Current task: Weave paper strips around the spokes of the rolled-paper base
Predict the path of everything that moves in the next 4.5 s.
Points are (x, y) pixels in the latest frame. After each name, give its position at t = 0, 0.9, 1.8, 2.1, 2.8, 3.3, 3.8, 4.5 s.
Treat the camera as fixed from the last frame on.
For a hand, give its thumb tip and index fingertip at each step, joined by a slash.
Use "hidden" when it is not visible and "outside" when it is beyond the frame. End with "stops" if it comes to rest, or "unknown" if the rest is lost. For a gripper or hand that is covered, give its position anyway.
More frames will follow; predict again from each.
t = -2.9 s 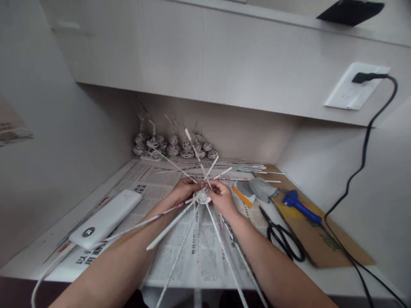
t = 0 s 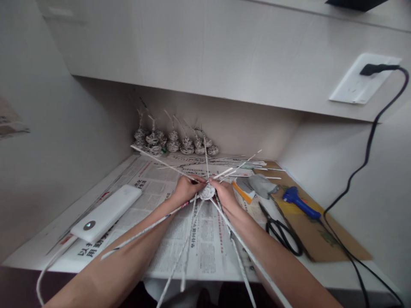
woven rolled-paper base with spokes: (206, 192) (205, 192) (204, 196) (204, 196) (200, 195) (196, 189) (197, 177) (208, 186)
left hand: (207, 185)/(206, 183) (207, 181)/(203, 176) (206, 185)/(200, 184) (206, 184)/(200, 183) (205, 186)/(203, 185) (200, 181)/(198, 180) (197, 171)/(193, 172) (206, 180)/(202, 178)

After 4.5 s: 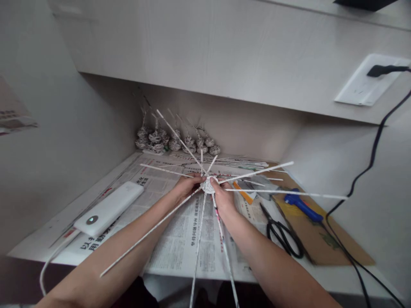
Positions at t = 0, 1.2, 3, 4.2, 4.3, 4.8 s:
woven rolled-paper base with spokes: (209, 185) (202, 180) (209, 190) stops
left hand: (208, 179)/(203, 177) (201, 174)/(197, 173) (210, 182)/(207, 181) (211, 183)/(206, 180) (210, 183)/(206, 181) (207, 184)/(208, 181)
right hand: (211, 177)/(212, 182) (204, 191)/(203, 177) (209, 178)/(213, 184) (212, 177)/(213, 185) (210, 178)/(213, 185) (209, 178)/(212, 185)

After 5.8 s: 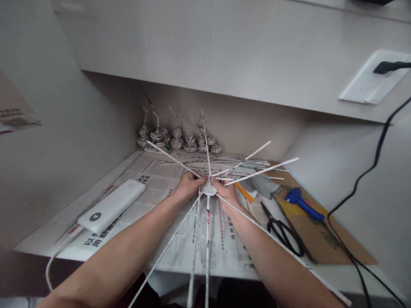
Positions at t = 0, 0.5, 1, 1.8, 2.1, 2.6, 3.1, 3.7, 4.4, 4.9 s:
woven rolled-paper base with spokes: (208, 188) (210, 189) (207, 191) (206, 191) (205, 190) (205, 190) (205, 191) (206, 192) (203, 182) (203, 182)
right hand: (211, 177)/(212, 179) (210, 178)/(213, 181) (208, 179)/(209, 180) (208, 179)/(209, 181) (208, 179)/(212, 183) (207, 181)/(211, 183) (207, 180)/(210, 179) (209, 179)/(210, 185) (204, 184)/(205, 176) (206, 180)/(205, 183)

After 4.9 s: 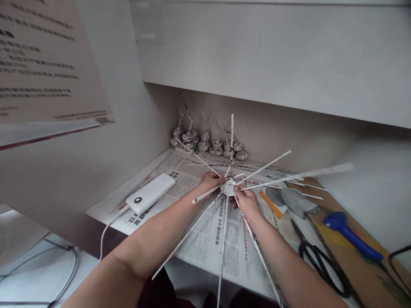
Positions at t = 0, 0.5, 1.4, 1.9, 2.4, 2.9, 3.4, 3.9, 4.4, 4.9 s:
woven rolled-paper base with spokes: (229, 187) (230, 187) (231, 189) (228, 193) (227, 196) (230, 195) (230, 193) (231, 196) (232, 196) (235, 195)
left hand: (231, 180)/(227, 180) (230, 178)/(227, 181) (231, 180)/(227, 182) (231, 185)/(229, 185) (232, 187)/(229, 187) (231, 187)/(228, 186) (233, 186)/(230, 187) (236, 188)/(234, 187) stops
right hand: (232, 186)/(230, 188) (229, 186)/(228, 187) (235, 198)/(232, 191) (238, 189)/(232, 187) (229, 188)/(233, 190) (234, 186)/(236, 187) (236, 183)/(237, 186) (234, 186)/(234, 189) (237, 184)/(235, 191) (237, 183)/(237, 189)

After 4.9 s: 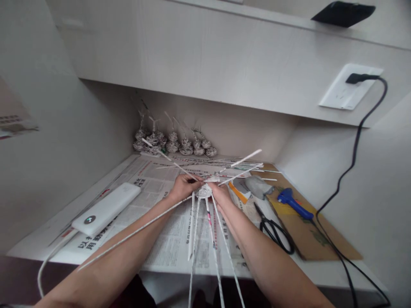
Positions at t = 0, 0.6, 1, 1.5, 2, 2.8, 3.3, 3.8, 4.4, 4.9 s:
woven rolled-paper base with spokes: (204, 191) (203, 191) (200, 188) (201, 190) (199, 191) (199, 193) (197, 191) (197, 190) stops
left hand: (205, 183)/(204, 181) (204, 184)/(202, 182) (201, 178)/(200, 182) (202, 182)/(198, 180) (202, 181)/(198, 181) (204, 186)/(197, 187) (202, 181)/(195, 183) stops

